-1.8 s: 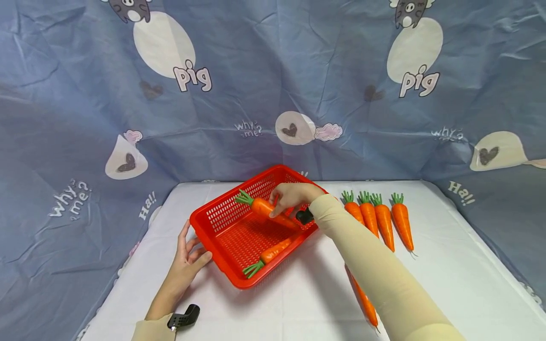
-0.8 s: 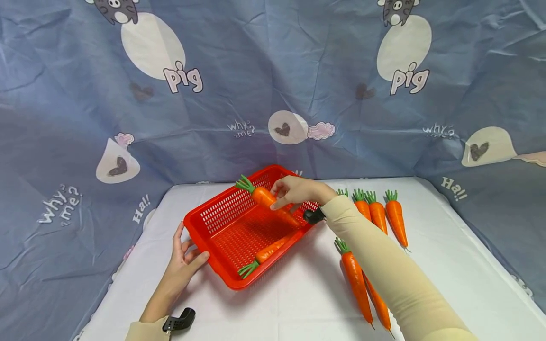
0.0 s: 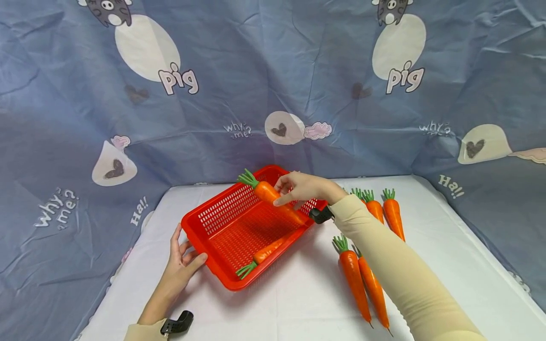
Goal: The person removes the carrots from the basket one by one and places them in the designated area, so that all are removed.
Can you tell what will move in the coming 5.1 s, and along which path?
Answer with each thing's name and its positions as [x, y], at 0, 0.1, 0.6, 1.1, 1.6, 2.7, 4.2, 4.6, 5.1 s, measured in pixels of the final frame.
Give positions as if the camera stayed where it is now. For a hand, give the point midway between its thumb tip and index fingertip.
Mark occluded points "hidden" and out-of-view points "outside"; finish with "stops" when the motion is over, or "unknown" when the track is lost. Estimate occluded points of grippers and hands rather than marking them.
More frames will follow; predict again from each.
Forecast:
orange carrot with green top: [276, 200] [277, 200] [288, 200] [301, 204] [315, 213] [354, 231] [397, 268] [405, 279] [409, 288]
right hand: [270, 200] [272, 200] [284, 202] [297, 207] [309, 214] [347, 231] [393, 265] [401, 275] [404, 283]

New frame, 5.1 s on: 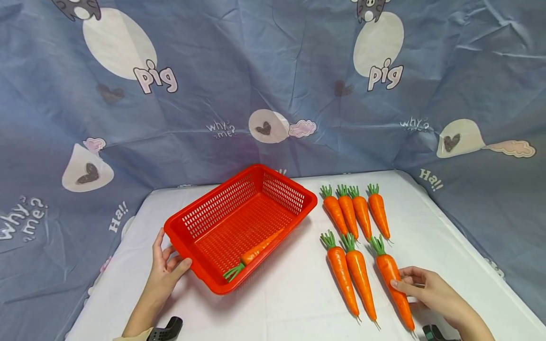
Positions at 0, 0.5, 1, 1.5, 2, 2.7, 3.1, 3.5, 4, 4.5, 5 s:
orange carrot with green top: [393, 281] [391, 282] [382, 278] [380, 278] [367, 266] stops
orange carrot with green top: [257, 250] [257, 250] [257, 250] [257, 250] [257, 250] [257, 250] [257, 250] [257, 250] [257, 250] [257, 250] [245, 244]
right hand: [389, 277] [386, 276] [378, 274] [377, 273] [384, 265] [358, 232] [329, 220] [290, 210] [260, 216] [248, 239] [236, 231]

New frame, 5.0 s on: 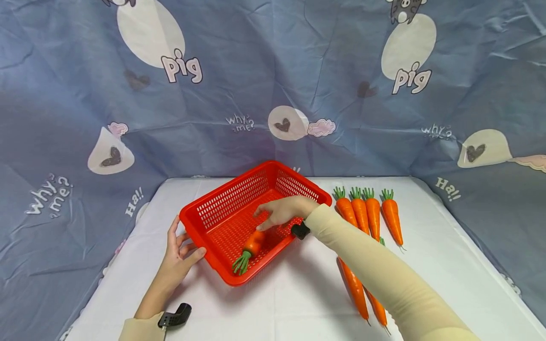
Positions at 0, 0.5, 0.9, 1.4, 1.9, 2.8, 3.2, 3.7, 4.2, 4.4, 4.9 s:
orange carrot with green top: [257, 239] [253, 235] [253, 235] [252, 235] [252, 236] [253, 234] [254, 227] [254, 220] [257, 208] [262, 204] [269, 199]
right hand: [250, 225] [247, 217] [247, 217] [245, 229] [246, 235] [246, 233] [248, 229] [247, 220] [250, 209] [254, 205] [262, 198]

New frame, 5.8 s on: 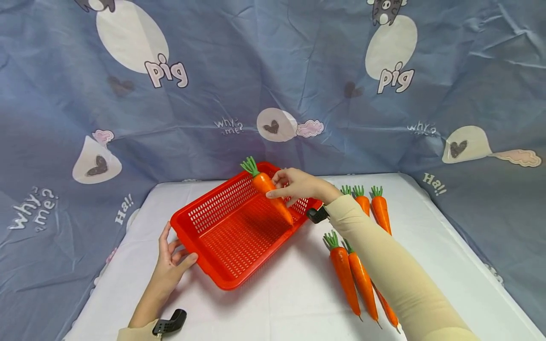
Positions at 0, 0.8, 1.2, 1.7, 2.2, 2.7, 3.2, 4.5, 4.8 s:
orange carrot with green top: [271, 193] [298, 196] [316, 204] [338, 217] [358, 225] [377, 235] [394, 248] [412, 284] [409, 282]
right hand: [265, 193] [292, 195] [310, 203] [332, 214] [352, 221] [372, 232] [388, 247] [404, 280] [402, 278]

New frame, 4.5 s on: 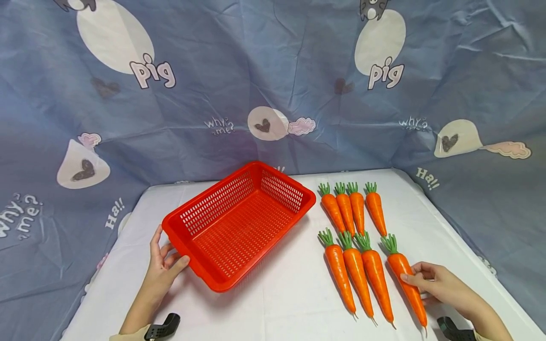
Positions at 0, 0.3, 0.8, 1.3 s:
orange carrot with green top: [406, 279] [403, 278] [397, 273] [400, 273]

